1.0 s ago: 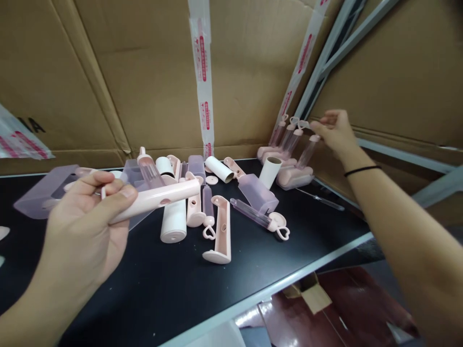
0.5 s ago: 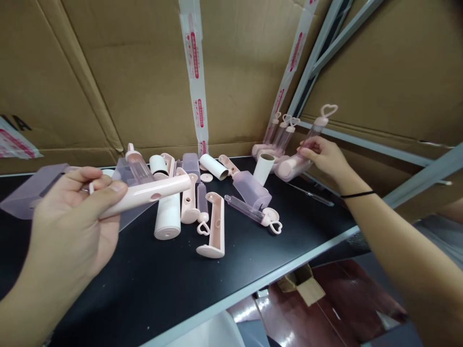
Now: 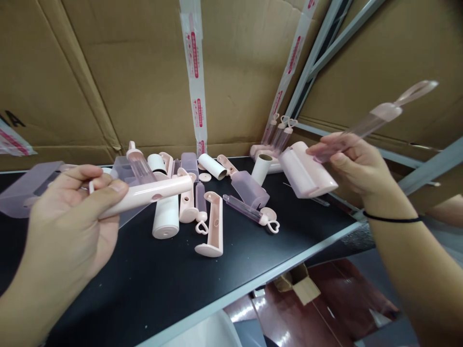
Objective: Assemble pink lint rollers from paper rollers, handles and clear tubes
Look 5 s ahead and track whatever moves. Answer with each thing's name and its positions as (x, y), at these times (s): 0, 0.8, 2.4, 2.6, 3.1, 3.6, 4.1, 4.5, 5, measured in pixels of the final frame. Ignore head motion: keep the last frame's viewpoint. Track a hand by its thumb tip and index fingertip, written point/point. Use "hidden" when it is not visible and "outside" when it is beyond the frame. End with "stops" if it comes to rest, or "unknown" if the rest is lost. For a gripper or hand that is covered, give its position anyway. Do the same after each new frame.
pink U-shaped roller bracket: (146, 195) (150, 195) (152, 198) (153, 199) (157, 204) (125, 267) (107, 215) (81, 194) (55, 171)
assembled pink lint roller with cover: (329, 156) (355, 186) (318, 158) (303, 165) (285, 163) (282, 169) stops
clear tube handle with heart loop: (140, 167) (140, 167) (140, 167) (140, 167) (140, 167) (152, 166) (163, 165) (171, 165) (139, 213)
left hand: (123, 188)/(102, 175) (131, 191)/(108, 177) (135, 192)/(111, 177) (136, 193)/(113, 178) (141, 200)/(112, 182) (122, 207)/(101, 181) (122, 169)/(136, 181) (31, 135)/(80, 164) (73, 173)/(58, 164)
right hand: (330, 156)/(322, 143) (375, 196)/(355, 186) (315, 163)/(314, 155) (304, 165)/(305, 159) (282, 160)/(290, 153) (150, 232)/(150, 220) (140, 206)/(146, 196) (161, 174)/(176, 163) (145, 223)/(150, 209)

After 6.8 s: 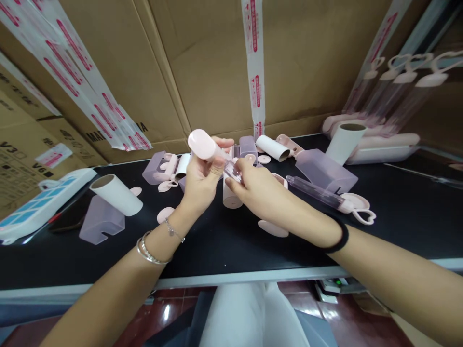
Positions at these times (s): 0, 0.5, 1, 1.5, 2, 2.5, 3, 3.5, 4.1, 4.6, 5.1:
pink U-shaped roller bracket: (213, 151) (210, 150) (222, 166) (200, 160) (207, 164) (214, 166) (221, 164) (221, 162) (205, 159) (210, 170) (207, 193)
clear tube handle with heart loop: (237, 174) (240, 160) (244, 167) (236, 167) (235, 174) (234, 183) (232, 188) (228, 185) (228, 178) (233, 185) (231, 200)
left hand: (225, 155)/(226, 142) (198, 146)/(207, 143) (230, 171)/(235, 165) (196, 150)/(215, 152) (202, 152)/(220, 156) (210, 155)/(226, 167) (219, 162)/(227, 178) (222, 163)/(225, 180) (207, 150)/(219, 165) (208, 147)/(217, 179) (212, 170)/(217, 192)
right hand: (230, 176)/(233, 172) (239, 165)/(240, 153) (238, 171)/(239, 156) (242, 172)/(235, 153) (242, 180)/(237, 164) (240, 188)/(241, 176) (238, 194)/(244, 191) (232, 194)/(238, 191) (228, 185)/(237, 182) (233, 192)/(243, 186) (234, 205)/(246, 206)

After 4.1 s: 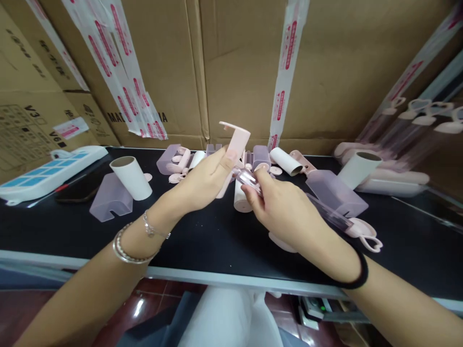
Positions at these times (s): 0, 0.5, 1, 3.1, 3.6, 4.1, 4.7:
pink U-shaped roller bracket: (233, 157) (234, 169) (229, 190) hidden hidden (262, 160) (263, 135)
clear tube handle with heart loop: (250, 180) (252, 187) (247, 203) (244, 209) (246, 202) (257, 187) (277, 155)
pink U-shaped roller bracket: (284, 239) (284, 239) (284, 239) (284, 239) (284, 239) (284, 230) (284, 219)
left hand: (240, 149)/(243, 166) (240, 147)/(236, 179) (241, 169)/(235, 192) unknown
right hand: (248, 187)/(254, 186) (251, 194)/(259, 190) (249, 207)/(260, 210) (253, 219)/(252, 216) (252, 208)/(254, 208) (259, 189)/(262, 181) (277, 168)/(273, 166)

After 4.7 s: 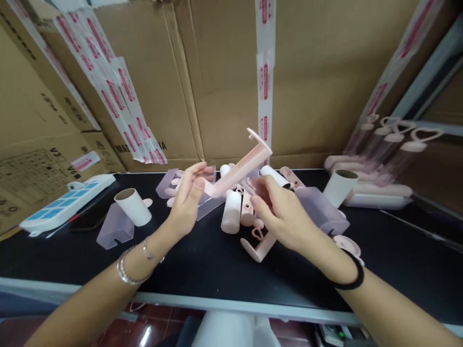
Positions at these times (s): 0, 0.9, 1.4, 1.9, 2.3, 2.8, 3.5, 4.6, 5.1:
pink U-shaped roller bracket: (239, 170) (192, 166) (209, 177) (243, 196) (238, 195) (174, 157) (209, 179) (234, 215) (224, 215)
clear tube handle with heart loop: (253, 185) (197, 207) (204, 214) (215, 226) (214, 226) (185, 194) (199, 209) hidden (200, 244)
white paper roll with pink end caps: (231, 212) (231, 212) (231, 212) (231, 212) (231, 212) (231, 212) (236, 205) (250, 192) (236, 195)
left hand: (200, 177)/(210, 167) (206, 182)/(203, 185) (222, 199)/(217, 197) (240, 221)/(237, 219) (241, 218)/(234, 222) (202, 177)/(199, 179) (219, 188)/(211, 186) (224, 208)/(223, 191) (225, 207)/(208, 181)
right hand: (253, 197)/(252, 194) (268, 185)/(264, 188) (273, 182)/(270, 189) (272, 196)/(268, 201) (261, 209)/(260, 211) (263, 190)/(264, 187) (238, 214)/(242, 203) (248, 211)/(246, 190) (231, 219)/(234, 189)

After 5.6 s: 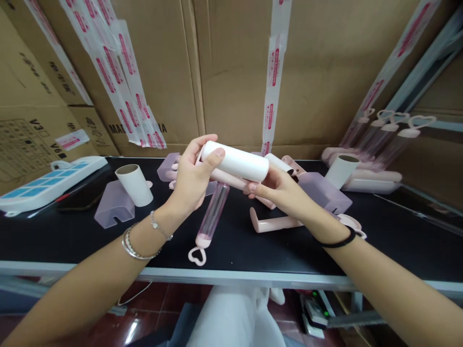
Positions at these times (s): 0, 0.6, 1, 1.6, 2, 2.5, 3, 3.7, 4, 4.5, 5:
pink U-shaped roller bracket: (239, 183) (241, 183) (241, 184) (246, 190) (250, 206) (263, 206) (272, 195) (279, 202) (298, 197) (275, 214) (277, 215)
clear tube handle with heart loop: (213, 214) (235, 223) (237, 223) (236, 227) (275, 243) (298, 223) (327, 205) (327, 213) (328, 216) (308, 225) (300, 223)
white paper roll with pink end caps: (235, 162) (239, 162) (239, 162) (241, 167) (242, 186) (252, 198) (258, 193) (257, 193) (252, 192) (264, 203) (266, 202)
left hand: (226, 150)/(216, 141) (240, 177)/(235, 157) (242, 178)/(236, 159) (242, 184)/(240, 161) (249, 210)/(249, 184) (260, 196)/(259, 179) (274, 201)/(263, 176) (269, 191)/(258, 174) (265, 188)/(254, 174) (276, 207)/(265, 183) (279, 202)/(263, 177)
right hand: (245, 187)/(244, 167) (257, 187)/(261, 166) (262, 186)/(270, 170) (271, 176)/(279, 173) (263, 177)/(269, 175) (266, 179)/(267, 191) (265, 169)/(269, 180) (268, 164)/(277, 180) (298, 148)/(315, 170) (267, 166)/(276, 189) (274, 165)/(284, 185)

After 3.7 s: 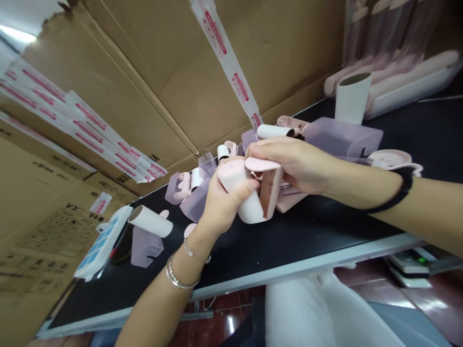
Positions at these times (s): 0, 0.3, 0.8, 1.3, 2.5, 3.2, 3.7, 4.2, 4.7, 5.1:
pink U-shaped roller bracket: (271, 189) (289, 174) (278, 201) (278, 202) (278, 221) (246, 188) (246, 191) (241, 197) (240, 192) (236, 187)
clear tube handle with heart loop: (333, 179) (334, 182) (321, 197) (308, 200) hidden (267, 171) hidden hidden hidden (277, 167)
white paper roll with pink end caps: (242, 191) (241, 189) (251, 199) (250, 198) (254, 211) (223, 197) (228, 200) (223, 198) (223, 194) (223, 191)
left hand: (256, 181)/(244, 165) (257, 176)/(244, 164) (273, 194)/(254, 170) (272, 189)/(248, 167) (263, 182)/(249, 174) (229, 179)/(213, 158) (227, 168)/(220, 162) (222, 164)/(219, 159) (224, 163)/(219, 159) (220, 162)/(226, 166)
right hand: (241, 154)/(257, 167) (263, 118)/(292, 134) (245, 153)/(266, 173) (251, 148)/(271, 166) (247, 158)/(247, 167) (252, 182)/(227, 156) (251, 188)/(228, 156) (244, 193)/(229, 155) (233, 219)/(224, 159) (238, 207)/(234, 207)

